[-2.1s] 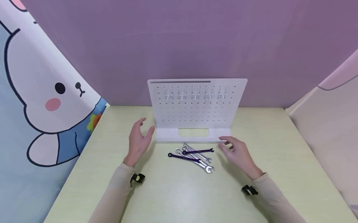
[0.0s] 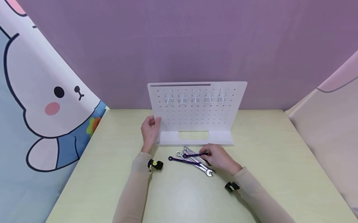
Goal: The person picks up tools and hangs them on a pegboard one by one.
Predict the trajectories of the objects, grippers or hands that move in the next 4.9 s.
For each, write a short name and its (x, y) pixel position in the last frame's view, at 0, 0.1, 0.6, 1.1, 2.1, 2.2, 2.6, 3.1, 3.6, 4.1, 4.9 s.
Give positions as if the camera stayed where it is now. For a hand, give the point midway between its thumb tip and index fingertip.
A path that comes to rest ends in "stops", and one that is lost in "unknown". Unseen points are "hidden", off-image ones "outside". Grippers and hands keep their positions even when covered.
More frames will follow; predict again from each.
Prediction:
small black combination wrench: (198, 155) (198, 155) (199, 155) (198, 153) (194, 145) (193, 143) (189, 141) (185, 136) (183, 131) (182, 128) (180, 121)
right hand: (199, 156) (199, 156) (199, 157) (199, 155) (194, 148) (193, 146) (190, 144) (185, 139) (184, 135) (183, 130) (179, 123)

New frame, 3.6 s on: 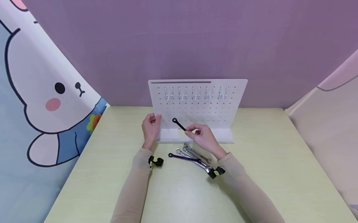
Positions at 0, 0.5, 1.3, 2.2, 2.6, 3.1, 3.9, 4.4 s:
small black combination wrench: (183, 128) (182, 125) (180, 119) (176, 114) stops
right hand: (184, 133) (183, 128) (179, 121) (176, 116) (175, 115) stops

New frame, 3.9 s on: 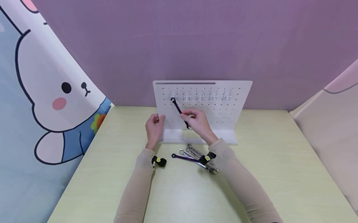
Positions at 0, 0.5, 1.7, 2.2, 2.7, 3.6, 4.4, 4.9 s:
small black combination wrench: (181, 113) (179, 112) (175, 111) (174, 110) (174, 109) stops
right hand: (180, 114) (178, 114) (174, 113) (172, 112) (172, 111) (173, 112) (175, 113) (178, 118)

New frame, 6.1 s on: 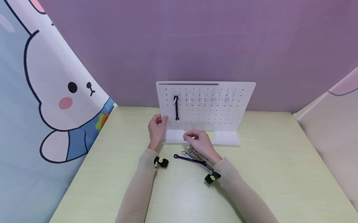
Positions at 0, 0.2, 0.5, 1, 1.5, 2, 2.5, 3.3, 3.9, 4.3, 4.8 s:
black combination wrench: (190, 160) (190, 160) (190, 160) (190, 160) (190, 160) (190, 160) (190, 159) (191, 155) (193, 146) (194, 137) (192, 131)
right hand: (183, 136) (184, 139) (184, 143) (187, 150) (189, 157) (189, 161) (189, 162) (189, 158) (191, 148) (192, 140) (192, 134)

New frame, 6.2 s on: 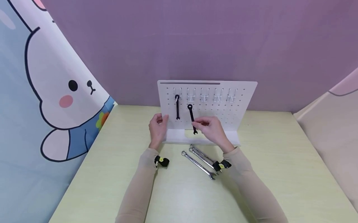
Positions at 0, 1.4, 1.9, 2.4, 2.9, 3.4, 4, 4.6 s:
black combination wrench: (192, 119) (193, 115) (192, 115) (194, 114) (193, 113) (192, 111) (191, 109) (190, 108)
right hand: (192, 123) (191, 119) (191, 118) (192, 117) (191, 115) (190, 114) stops

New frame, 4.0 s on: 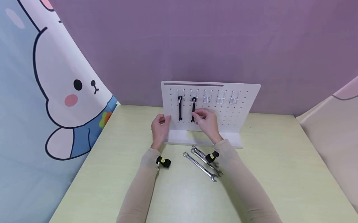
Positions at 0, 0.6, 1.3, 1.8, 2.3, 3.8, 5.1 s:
right hand: (192, 114) (192, 113) (192, 113) (192, 113) (194, 114) (193, 132) (201, 153)

